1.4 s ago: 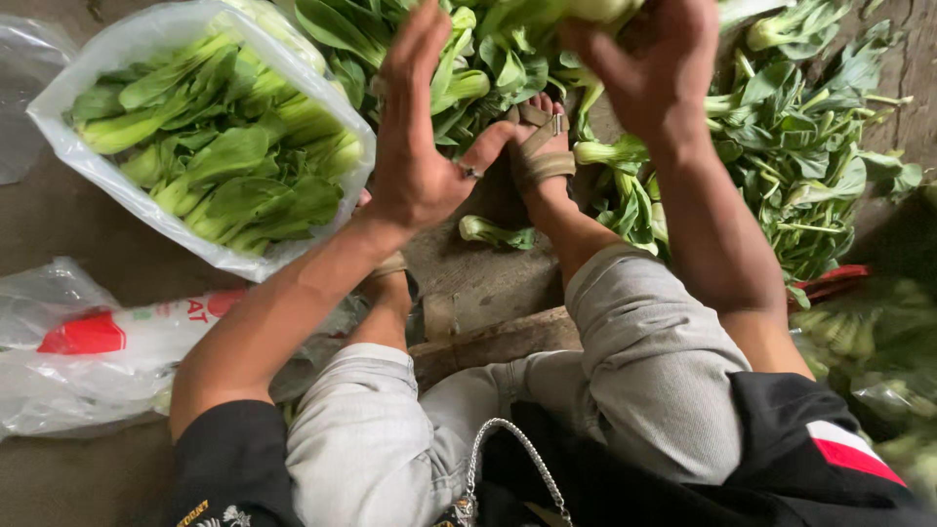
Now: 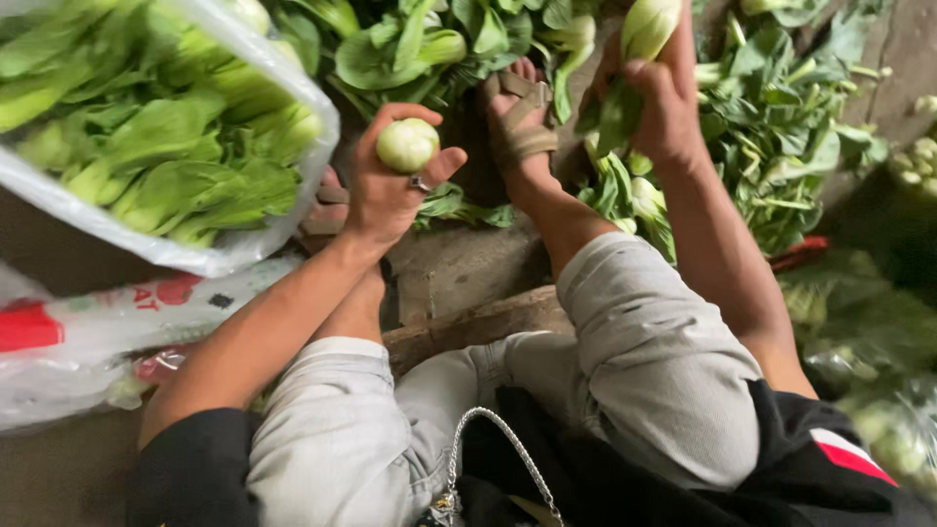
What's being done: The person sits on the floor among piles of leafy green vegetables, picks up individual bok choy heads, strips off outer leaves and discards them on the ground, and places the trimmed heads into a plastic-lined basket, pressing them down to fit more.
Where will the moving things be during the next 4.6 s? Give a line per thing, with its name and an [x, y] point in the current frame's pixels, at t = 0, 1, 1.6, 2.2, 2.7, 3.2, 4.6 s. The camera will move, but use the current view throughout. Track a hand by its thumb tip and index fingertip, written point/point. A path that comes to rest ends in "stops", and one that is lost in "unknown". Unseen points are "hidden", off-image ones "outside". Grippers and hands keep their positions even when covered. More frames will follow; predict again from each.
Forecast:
bok choy head: [407, 145] [354, 78] [429, 152] [468, 194] [238, 104] [441, 152] [337, 129]
small bok choy head: [644, 37] [409, 125] [421, 203] [468, 239] [263, 162] [449, 201] [364, 181]
bok choy head: hidden hidden hidden hidden hidden outside [362, 104]
left hand: [463, 159]/[436, 122] [467, 174]/[318, 35] [472, 219]/[432, 93] [505, 215]/[453, 161] [325, 139]/[248, 76] [493, 209]/[437, 118] [419, 170]/[334, 83]
right hand: [635, 69]/outside [409, 152]/[401, 87] [424, 226]/[377, 101] [437, 212]/[396, 158] unknown

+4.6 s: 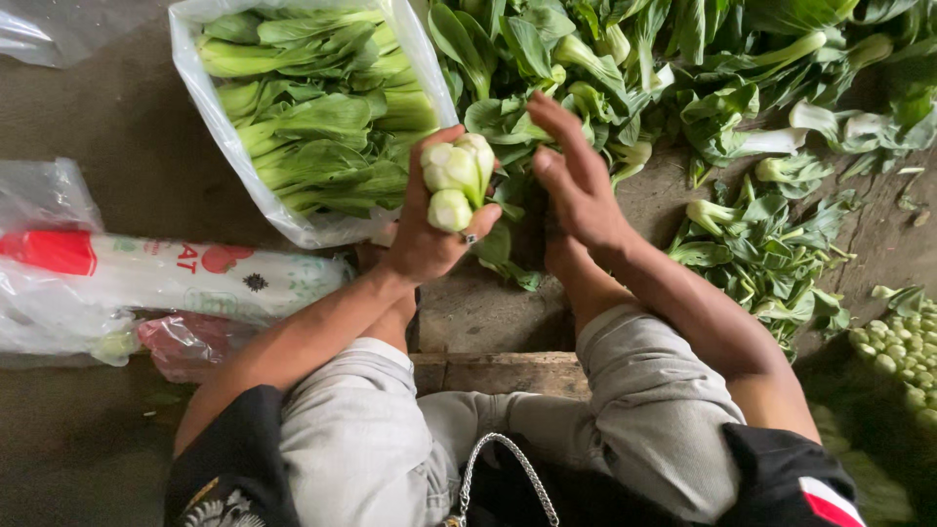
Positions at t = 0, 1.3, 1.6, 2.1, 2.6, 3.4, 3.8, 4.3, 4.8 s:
bok choy head: [448, 165] [424, 177] [420, 179] [354, 129] [426, 125] [414, 133] hidden hidden hidden
small bok choy head: [449, 211] [424, 215] [455, 228] [408, 175] [440, 150] [449, 164] [444, 150] stops
bok choy head: [474, 154] [465, 171] [455, 157] [345, 95] [395, 102] [396, 111] hidden hidden hidden
bok choy head: hidden [597, 87] [477, 127] [325, 64] [389, 78] hidden hidden hidden hidden
clear plastic bag of bok choy: [310, 114] [310, 114] [310, 114] [310, 114] [331, 120] [331, 132] [342, 124] [332, 124] [338, 119]
left hand: [499, 215]/[460, 133] [477, 215]/[463, 150] [480, 197]/[437, 125] [377, 150]/[327, 94] [422, 167]/[410, 97] [417, 177]/[408, 154] [397, 127]/[367, 66] [389, 124]/[376, 59] [407, 99]/[406, 53]
right hand: [542, 162]/[534, 115] [589, 74]/[613, 31] [500, 162]/[475, 111] [440, 159]/[466, 101] [462, 164]/[461, 155] [449, 180]/[441, 141] [449, 138]/[455, 109] [429, 130]/[443, 108] [438, 100]/[451, 84]

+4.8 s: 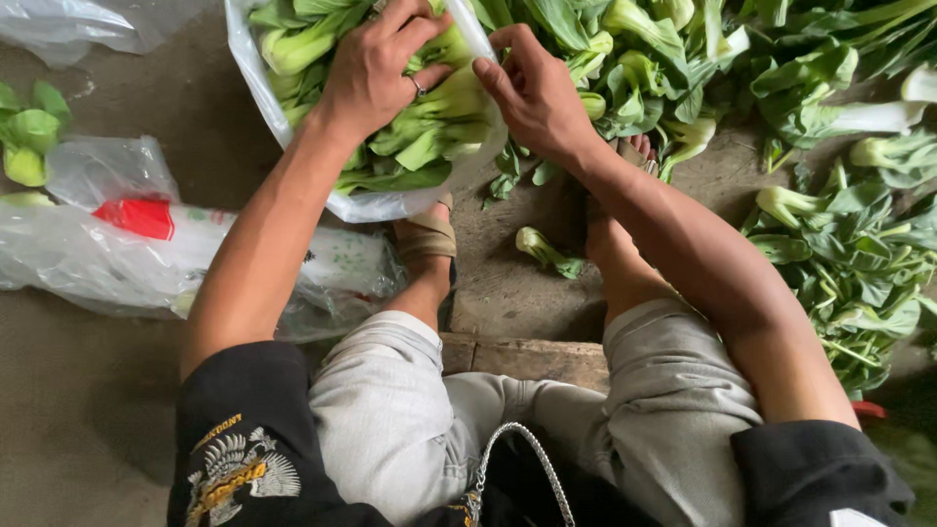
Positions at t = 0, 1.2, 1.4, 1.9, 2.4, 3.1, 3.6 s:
left hand: [446, 71]/[445, 21] [445, 173]/[442, 168] [460, 169]/[446, 163] [469, 120]/[464, 89] [463, 122]/[464, 115] [459, 111]/[453, 69] [461, 97]/[433, 31]
right hand: [478, 72]/[493, 55] [509, 122]/[510, 82] [508, 124]/[508, 82] [507, 122]/[503, 91] [501, 98]/[514, 93] [499, 98]/[506, 91] [481, 116]/[493, 109]

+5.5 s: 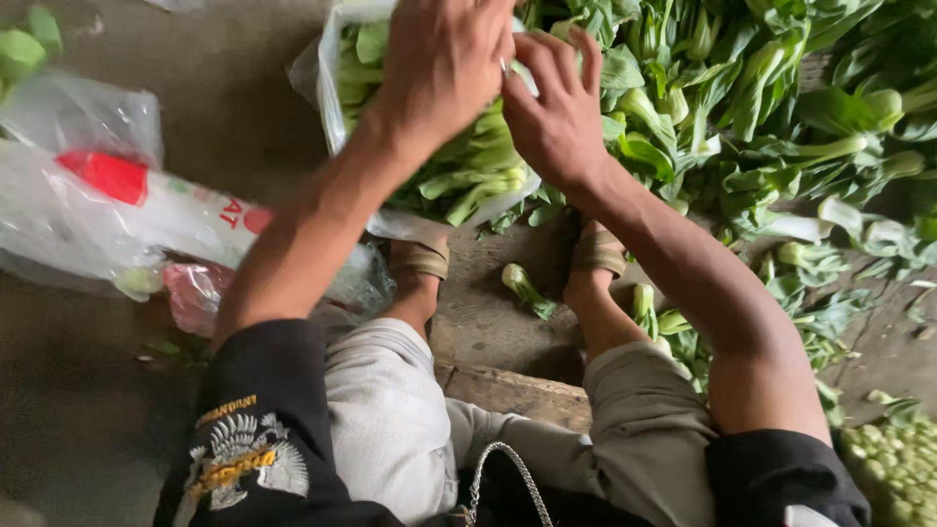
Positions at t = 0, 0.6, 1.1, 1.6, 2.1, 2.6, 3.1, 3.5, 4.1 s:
bok choy head: hidden hidden hidden hidden hidden [638, 232] [557, 261] [517, 210] [559, 212]
bok choy head: hidden hidden hidden hidden hidden hidden hidden [792, 250] [605, 197]
clear plastic bag of bok choy: [427, 124] [428, 117] [420, 122] [399, 105] [424, 111] stops
left hand: [501, 50]/[506, 32] [447, 56]/[448, 32] [458, 81]/[481, 34] [441, 57]/[445, 40] [406, 107]/[417, 67] [622, 279]/[633, 189] [559, 283]/[565, 236] [550, 236]/[552, 169] [593, 252]/[606, 156]
right hand: [517, 88]/[515, 57] [491, 71]/[509, 29] [479, 91]/[483, 60] [445, 62]/[458, 44] [696, 260]/[715, 224] [653, 270]/[680, 224] [583, 221]/[582, 205] [793, 247]/[852, 232] [594, 243]/[630, 164]

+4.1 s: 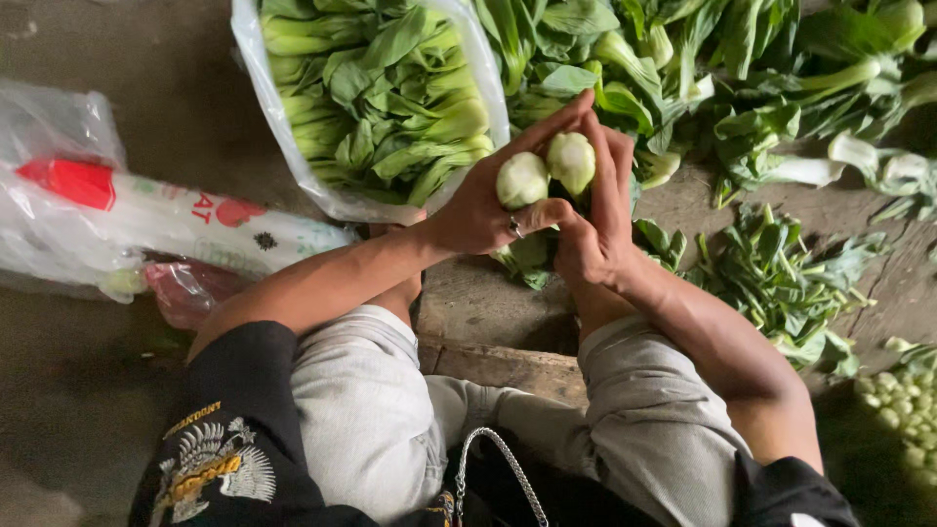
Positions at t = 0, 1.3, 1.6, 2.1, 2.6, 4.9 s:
bok choy head: [521, 181] hidden [466, 51] [466, 36] [472, 30] hidden
bok choy head: [571, 161] hidden outside outside outside hidden
clear plastic bag of bok choy: [373, 95] [394, 86] [392, 74] [392, 69] [394, 69] [378, 56]
right hand: [564, 211]/[597, 122] outside outside outside outside unknown

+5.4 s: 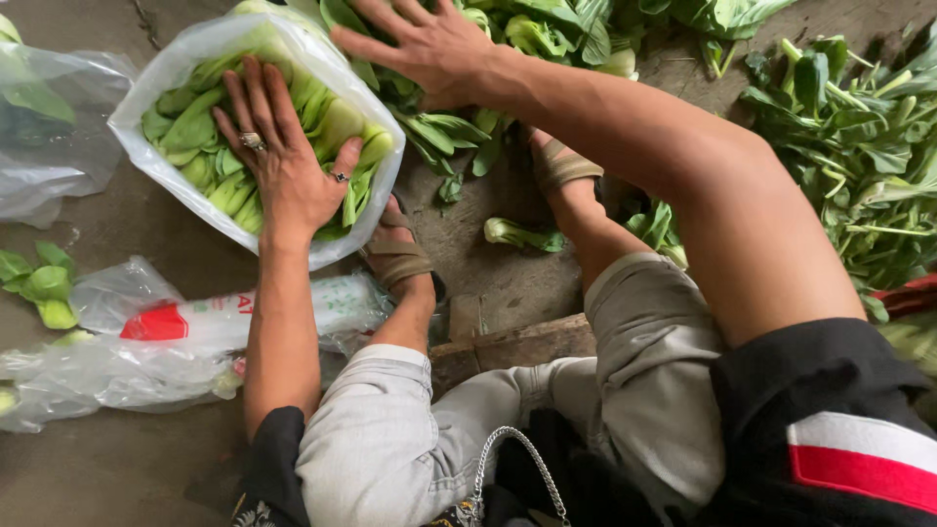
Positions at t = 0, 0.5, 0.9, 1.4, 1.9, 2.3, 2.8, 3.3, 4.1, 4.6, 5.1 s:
bok choy head: hidden hidden hidden hidden hidden hidden [799, 14] [400, 86] [471, 205] [429, 191] [426, 177]
bok choy head: hidden hidden hidden hidden hidden hidden hidden hidden outside outside [476, 115]
left hand: [360, 142]/[266, 72] [367, 141]/[278, 70] [322, 102]/[237, 31] [368, 148]/[290, 77] [359, 144]/[284, 77] [347, 138]/[295, 79] [325, 140]/[294, 91] [416, 71]/[415, 35] [512, 212]/[492, 212] [475, 196]/[453, 182] [458, 186]/[438, 130]

